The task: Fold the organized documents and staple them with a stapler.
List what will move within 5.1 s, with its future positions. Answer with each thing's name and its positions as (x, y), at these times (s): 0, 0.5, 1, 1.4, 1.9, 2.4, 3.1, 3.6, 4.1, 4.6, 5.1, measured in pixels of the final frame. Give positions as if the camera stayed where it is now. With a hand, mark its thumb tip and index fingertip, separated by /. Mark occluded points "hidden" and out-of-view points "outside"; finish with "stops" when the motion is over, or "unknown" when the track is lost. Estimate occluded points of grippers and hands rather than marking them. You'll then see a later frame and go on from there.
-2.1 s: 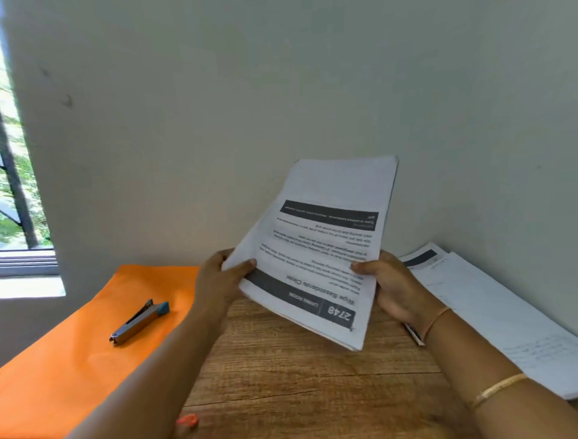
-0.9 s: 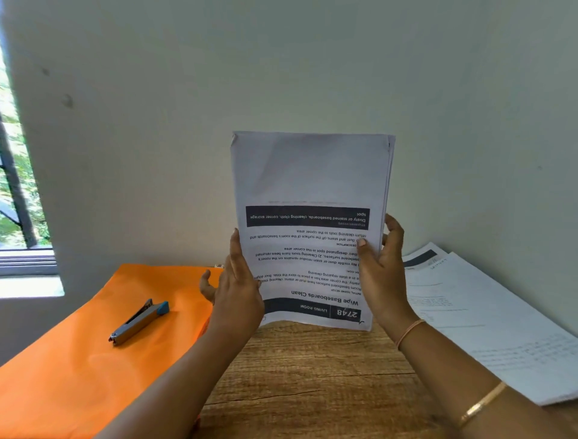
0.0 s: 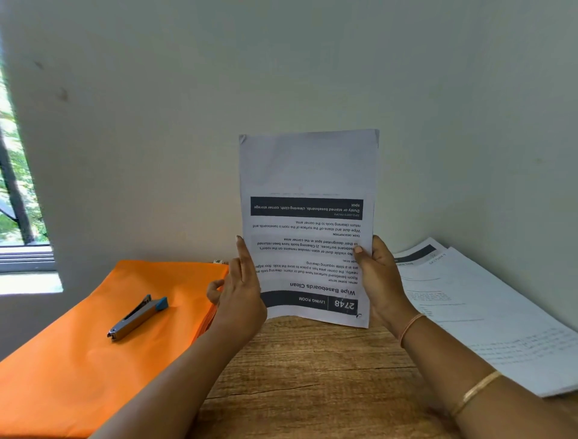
paper stack with black header bands: (309, 224) (303, 225) (303, 227) (316, 250) (307, 267) (306, 265) (305, 276) (309, 274) (299, 273) (292, 277) (296, 278)
left hand: (254, 290)/(231, 238) (252, 293)/(223, 235) (249, 295)/(228, 237) (250, 263)/(228, 261) (327, 320)/(324, 297) (290, 289)/(284, 277) (287, 285)/(290, 280) (288, 295)/(289, 294) (283, 286)/(286, 286) (262, 279)/(262, 290) (264, 292)/(249, 274)
right hand: (355, 245)/(349, 235) (351, 250)/(343, 241) (351, 257)/(342, 249) (351, 275)/(343, 261) (340, 283)/(330, 270) (325, 274)/(308, 254) (318, 284)/(308, 287) (297, 294)/(291, 264) (307, 294)/(298, 285) (309, 298)/(297, 288) (303, 301)/(296, 288)

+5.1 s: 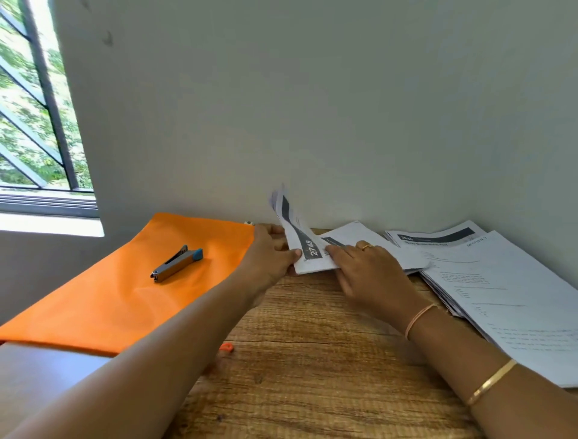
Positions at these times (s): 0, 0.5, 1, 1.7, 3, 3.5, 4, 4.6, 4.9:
paper stack with black header bands: (332, 243) (338, 246) (344, 249) (336, 252) (311, 252) (332, 244) (334, 253) stops
silver and blue stapler: (177, 263) (179, 257) (275, 292) (331, 337) (324, 262) (317, 268) (316, 303) (316, 294) (311, 292)
left hand: (299, 252)/(285, 234) (189, 273)/(169, 266) (279, 297)/(274, 296) (303, 261)/(302, 270) (294, 269)/(296, 264) (289, 270)/(290, 263) (287, 259)/(292, 260) (286, 252)/(286, 249) (282, 252)/(284, 251)
right hand: (337, 265)/(330, 253) (335, 254)/(339, 262) (342, 257)/(347, 271) (332, 272)/(323, 264) (331, 241)/(325, 233) (329, 248)/(318, 250) (305, 309)/(309, 304) (312, 296)/(298, 305) (306, 290)/(293, 302)

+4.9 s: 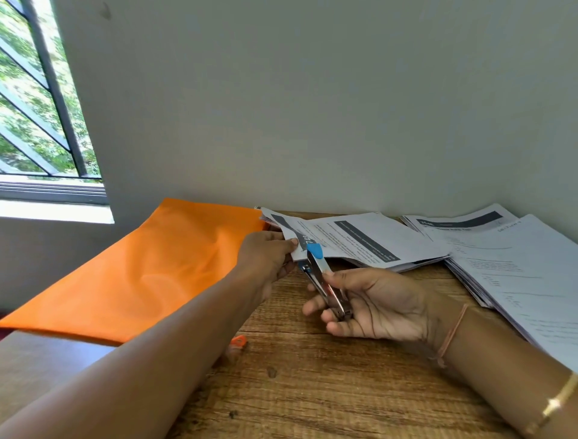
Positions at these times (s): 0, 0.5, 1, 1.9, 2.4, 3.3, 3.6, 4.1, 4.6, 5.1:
silver and blue stapler: (326, 281) (322, 285) (323, 278) (330, 267) (329, 272) (324, 273) (318, 278) stops
left hand: (296, 238)/(298, 237) (293, 237)/(296, 236) (293, 235)/(295, 234) (296, 229)/(299, 228) (299, 230)/(302, 227) (301, 235)/(303, 232) (303, 232)/(303, 230) (308, 234)/(306, 230) stops
right hand: (322, 279)/(308, 291) (319, 278)/(304, 292) (315, 267)/(301, 279) (323, 252)/(307, 266) (320, 261)/(309, 273) (315, 264)/(300, 275) (313, 268)/(296, 282) (312, 262)/(303, 275) stops

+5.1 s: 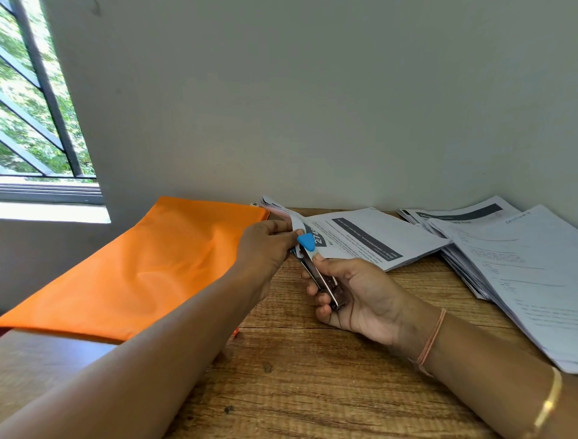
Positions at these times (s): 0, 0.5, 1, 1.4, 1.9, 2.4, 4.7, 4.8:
paper stack with black header bands: (352, 238) (353, 238) (352, 238) (353, 237) (348, 236) (345, 230) (326, 237) (319, 242)
silver and blue stapler: (318, 272) (319, 271) (318, 273) (321, 272) (337, 303) (347, 310) stops
left hand: (303, 229)/(302, 226) (314, 216)/(305, 246) (321, 230)/(310, 247) (319, 226)/(311, 249) (299, 246)/(295, 247) (295, 233)/(300, 236) unknown
right hand: (307, 258)/(298, 269) (307, 258)/(298, 269) (307, 258)/(302, 270) (310, 255)/(302, 272) (329, 314)/(333, 299) (330, 260)/(336, 262) (394, 262)/(378, 249) (389, 265)/(372, 251)

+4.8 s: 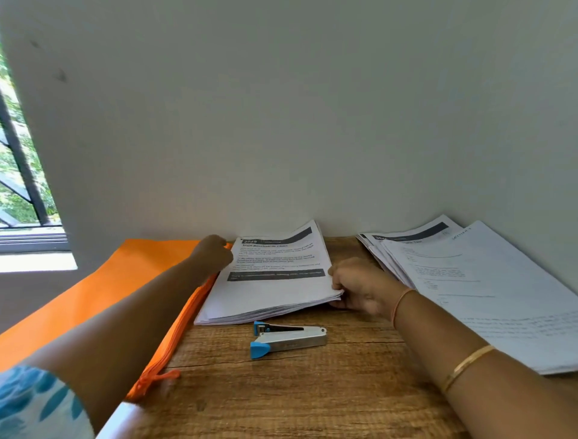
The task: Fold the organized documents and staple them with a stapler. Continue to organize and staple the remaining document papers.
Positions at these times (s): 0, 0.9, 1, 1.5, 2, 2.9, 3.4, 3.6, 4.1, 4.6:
silver and blue stapler: (288, 339) (288, 339) (280, 340) (311, 309) (353, 272) (363, 273) stops
stack of printed question papers: (479, 290) (479, 290) (479, 290) (479, 290) (479, 290) (479, 290) (479, 290) (479, 290) (482, 312) (444, 275)
white sheet with handwritten lines: (484, 286) (484, 286) (484, 286) (484, 286) (484, 286) (484, 286) (484, 286) (484, 286) (488, 309) (447, 268)
left hand: (231, 257)/(231, 251) (257, 285)/(248, 266) (253, 284)/(252, 265) (273, 290)/(264, 275) (286, 310)/(268, 274) (407, 289)/(395, 273) (445, 284)/(398, 253) (438, 287)/(406, 254) (440, 304)/(469, 264) (394, 251)/(395, 238)
right hand: (337, 291)/(319, 278) (264, 318)/(267, 298) (264, 343)/(261, 314) (295, 313)/(293, 301) (350, 274)/(358, 268) (486, 239)/(495, 236) (466, 271)/(479, 257) (465, 272)/(475, 261) (459, 272)/(472, 263) (466, 238)/(467, 245)

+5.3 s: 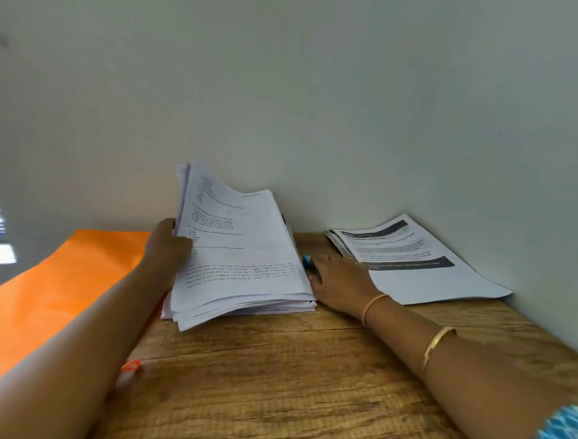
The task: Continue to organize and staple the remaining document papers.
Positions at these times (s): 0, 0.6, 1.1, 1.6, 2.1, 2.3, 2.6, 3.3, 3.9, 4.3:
silver and blue stapler: (310, 266) (368, 250) (370, 255) (374, 262) (374, 262) (374, 262) hidden hidden hidden hidden
stack of printed question papers: (239, 253) (252, 266) (264, 268) (257, 283) (224, 302) (214, 304) (205, 306) (228, 310) (225, 304) (224, 301)
white sheet with handwritten lines: (242, 244) (255, 257) (267, 259) (258, 274) (261, 287) (268, 291) (289, 293) (328, 249) (347, 238) (352, 249)
left hand: (186, 241)/(186, 224) (206, 247)/(205, 234) (218, 250)/(217, 235) (214, 258)/(216, 257) (190, 252)/(184, 257) (184, 263)/(178, 258) (180, 268)/(166, 243) (206, 282)/(184, 257) (188, 275)/(166, 251) (180, 267)/(165, 245)
right hand: (308, 272)/(308, 253) (370, 256)/(375, 233) (335, 241)/(340, 235) (306, 256)/(308, 255) (305, 261)/(309, 267) (321, 274)/(322, 277) (339, 277)/(337, 277) (380, 251)/(380, 252) (402, 256)/(400, 254) (399, 254)/(397, 255)

